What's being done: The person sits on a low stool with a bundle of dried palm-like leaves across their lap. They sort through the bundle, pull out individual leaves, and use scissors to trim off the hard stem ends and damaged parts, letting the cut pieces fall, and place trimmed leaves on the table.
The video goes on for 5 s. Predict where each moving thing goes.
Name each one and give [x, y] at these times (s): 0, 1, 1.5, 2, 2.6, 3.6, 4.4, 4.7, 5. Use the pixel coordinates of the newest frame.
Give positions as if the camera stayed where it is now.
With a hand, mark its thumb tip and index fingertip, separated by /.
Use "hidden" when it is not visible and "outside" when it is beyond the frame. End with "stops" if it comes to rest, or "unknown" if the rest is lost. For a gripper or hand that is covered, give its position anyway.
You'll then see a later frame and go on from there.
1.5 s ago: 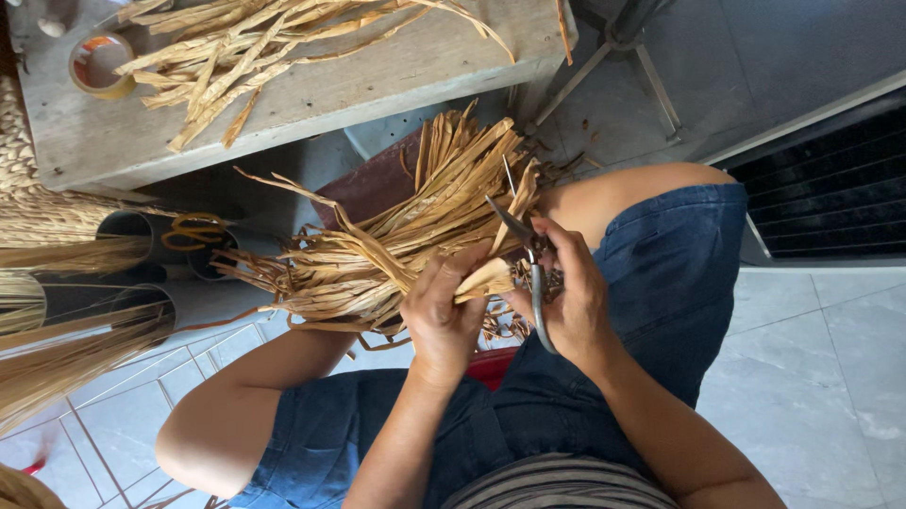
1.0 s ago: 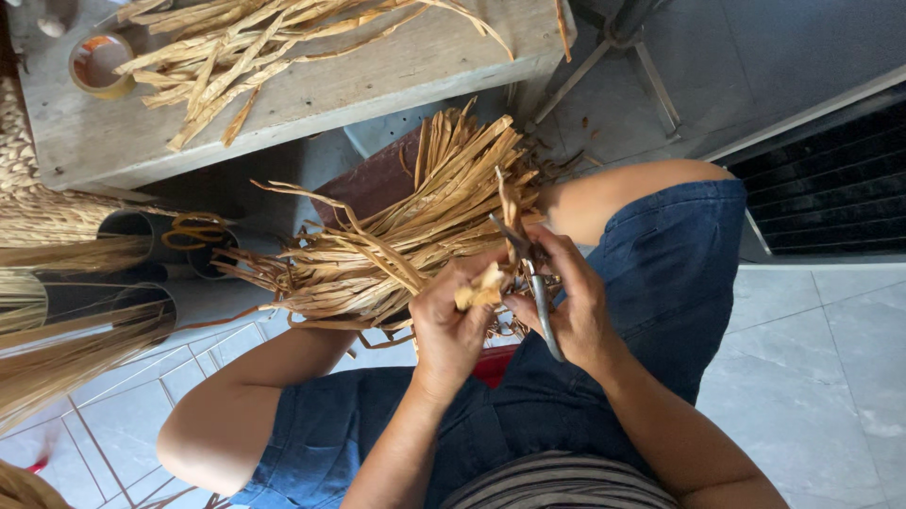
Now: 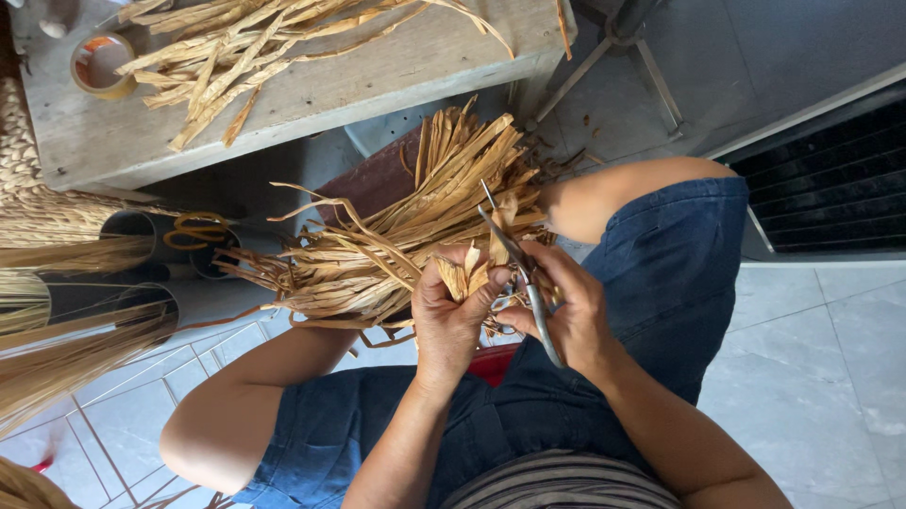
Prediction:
large metal scissors: [525, 274] [591, 232] [590, 231] [538, 262] [520, 271] [540, 261] [598, 231] [592, 230] [577, 239]
small bunch of dried leaves: [464, 274] [462, 226] [462, 221] [450, 249] [444, 255] [463, 264] [464, 216] [462, 212] [433, 216]
left hand: [503, 277]/[482, 260] [473, 232]/[476, 216] [476, 227]/[469, 218] [472, 258]/[463, 243] [468, 255]/[476, 245] [487, 264]/[482, 232] [483, 202]/[480, 200] [489, 211]/[480, 196] [457, 216]/[453, 198]
right hand: [499, 316]/[522, 244] [565, 242]/[566, 220] [564, 243]/[564, 221] [513, 292]/[519, 247] [491, 305]/[520, 237] [515, 286]/[533, 251] [573, 235]/[570, 221] [566, 239]/[566, 223] [544, 261]/[554, 223]

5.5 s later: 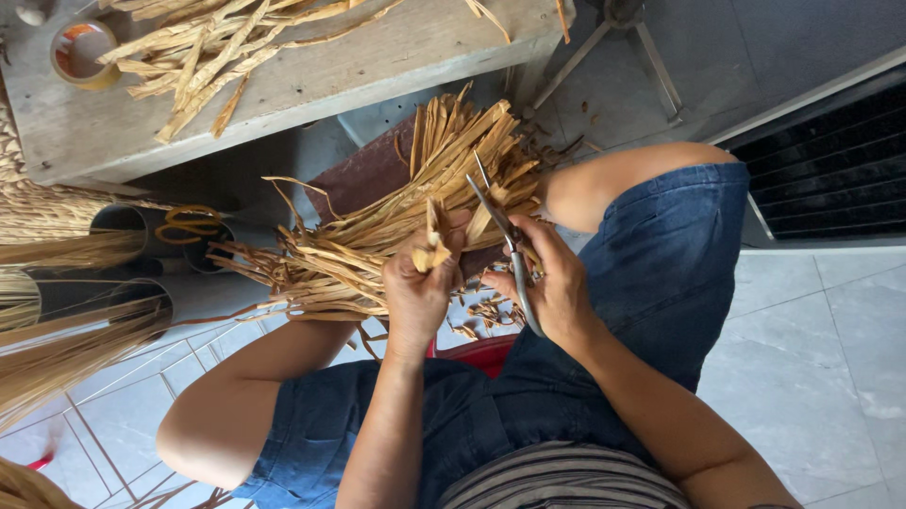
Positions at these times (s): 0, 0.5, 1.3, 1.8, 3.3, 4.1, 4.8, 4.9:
large metal scissors: [512, 247] [511, 252] [503, 257] [512, 261] [511, 254] [492, 258] [501, 261] [505, 261]
small bunch of dried leaves: [432, 252] [433, 250] [438, 255] [447, 257] [406, 219] [425, 246] [438, 249] [440, 248]
left hand: [462, 236]/[463, 217] [466, 240]/[461, 227] [468, 250]/[469, 231] [482, 252]/[481, 246] [436, 217]/[437, 208] [464, 248]/[454, 234] [481, 249]/[472, 238] [483, 251]/[474, 237]
right hand: [485, 281]/[515, 218] [482, 287]/[510, 223] [471, 299]/[506, 225] [486, 285]/[512, 238] [494, 283]/[513, 229] [470, 303]/[492, 233] [479, 298]/[495, 251] [483, 299]/[496, 256]

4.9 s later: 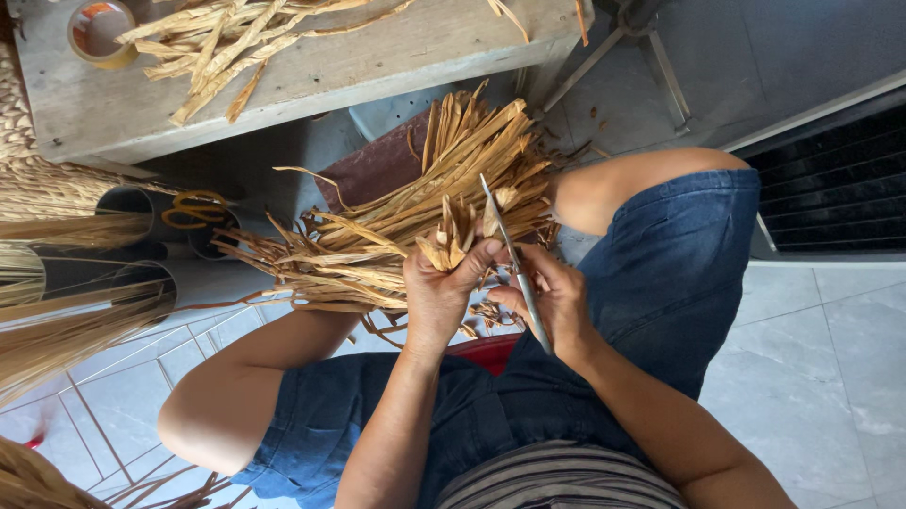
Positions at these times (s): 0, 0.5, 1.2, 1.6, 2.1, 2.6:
large metal scissors: [512, 259] [618, 220] [582, 220] [575, 219] [551, 226] [529, 236]
small bunch of dried leaves: [450, 243] [412, 215] [454, 177] [454, 178] [426, 194] [424, 224]
left hand: [492, 248]/[484, 234] [448, 209]/[438, 193] [476, 174]/[462, 151] [470, 187]/[458, 165] [452, 207]/[448, 193] [453, 230]/[447, 211]
right hand: [489, 296]/[503, 254] [582, 239]/[580, 219] [556, 231]/[555, 217] [551, 231]/[549, 216] [522, 251]/[536, 214] [501, 266]/[514, 220]

